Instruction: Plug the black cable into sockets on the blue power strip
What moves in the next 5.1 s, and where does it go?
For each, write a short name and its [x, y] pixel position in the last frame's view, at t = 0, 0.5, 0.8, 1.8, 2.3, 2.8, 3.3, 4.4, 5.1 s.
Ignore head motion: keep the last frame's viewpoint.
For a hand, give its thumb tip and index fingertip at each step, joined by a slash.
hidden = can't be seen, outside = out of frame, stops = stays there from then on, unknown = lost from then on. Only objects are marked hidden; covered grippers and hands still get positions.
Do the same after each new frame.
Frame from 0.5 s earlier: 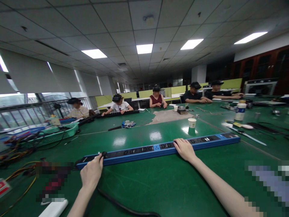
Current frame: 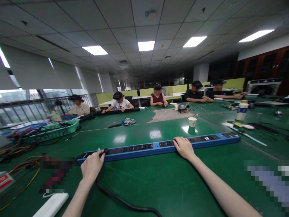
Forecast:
black power cable with plug: [116, 197] [113, 197] [136, 175] [143, 159] [138, 160] [139, 160] [142, 161] [148, 155] [151, 159]
left hand: [104, 153]/[103, 151] [106, 151]/[103, 150] [105, 138]/[101, 137] [113, 136]/[111, 135] [111, 142]/[108, 143] [113, 143]/[110, 143] [114, 146]/[113, 143] [116, 138]/[113, 139] [121, 145]/[118, 146]

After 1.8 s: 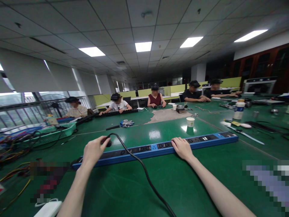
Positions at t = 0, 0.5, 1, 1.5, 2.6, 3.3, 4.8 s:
black power cable with plug: [141, 162] [136, 163] [136, 163] [140, 163] [146, 158] [149, 161] [155, 186]
left hand: [109, 140]/[107, 138] [108, 145]/[105, 146] [109, 146]/[107, 146] [111, 149]/[109, 146] [112, 141]/[109, 141] [118, 148]/[114, 149] [132, 148]/[134, 147]

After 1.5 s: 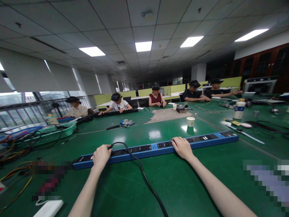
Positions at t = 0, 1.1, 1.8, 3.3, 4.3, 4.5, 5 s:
black power cable with plug: [140, 163] [146, 157] [149, 161] [155, 185] [150, 196] [150, 198] [149, 198]
left hand: [111, 148]/[109, 146] [113, 141]/[109, 141] [118, 147]/[115, 148] [132, 148]/[134, 146] [134, 149]/[134, 149] [135, 149]/[136, 151] [137, 149]/[135, 151]

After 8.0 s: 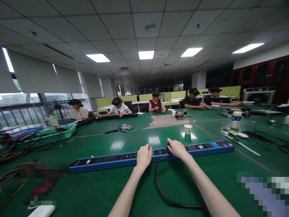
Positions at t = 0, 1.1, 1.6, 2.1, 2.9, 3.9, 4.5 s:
black power cable with plug: [158, 186] [157, 188] [156, 187] [157, 186] [161, 181] [173, 180] [182, 166]
right hand: [169, 146]/[169, 145] [168, 148]/[168, 147] [168, 147]/[167, 146] [169, 149]/[168, 147] [169, 140]/[168, 139] [185, 149]/[183, 146] [180, 143]/[184, 146]

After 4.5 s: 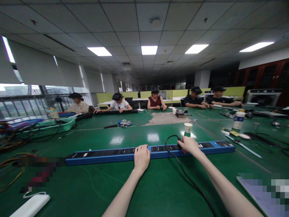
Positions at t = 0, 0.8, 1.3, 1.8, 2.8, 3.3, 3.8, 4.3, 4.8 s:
black power cable with plug: [180, 164] [180, 163] [182, 161] [182, 164] [184, 168] [195, 166] [177, 166] [172, 175] [166, 178]
left hand: [148, 149]/[150, 147] [148, 149]/[149, 147] [148, 149]/[149, 147] [148, 149]/[149, 147] [148, 149]/[149, 146] [148, 149]/[150, 145] [179, 164]/[182, 160] [181, 164]/[184, 172] [158, 154]/[159, 147]
right hand: [179, 140]/[183, 144] [177, 139]/[181, 141] [176, 140]/[182, 142] [176, 140]/[180, 143] [196, 134]/[196, 133] [195, 122]/[200, 119] [186, 122]/[188, 119] [192, 144]/[191, 141] [193, 146]/[191, 143]

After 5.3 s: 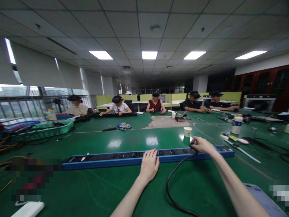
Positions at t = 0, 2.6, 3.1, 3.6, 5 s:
black power cable with plug: [168, 181] hidden [206, 183] [212, 181] [217, 176]

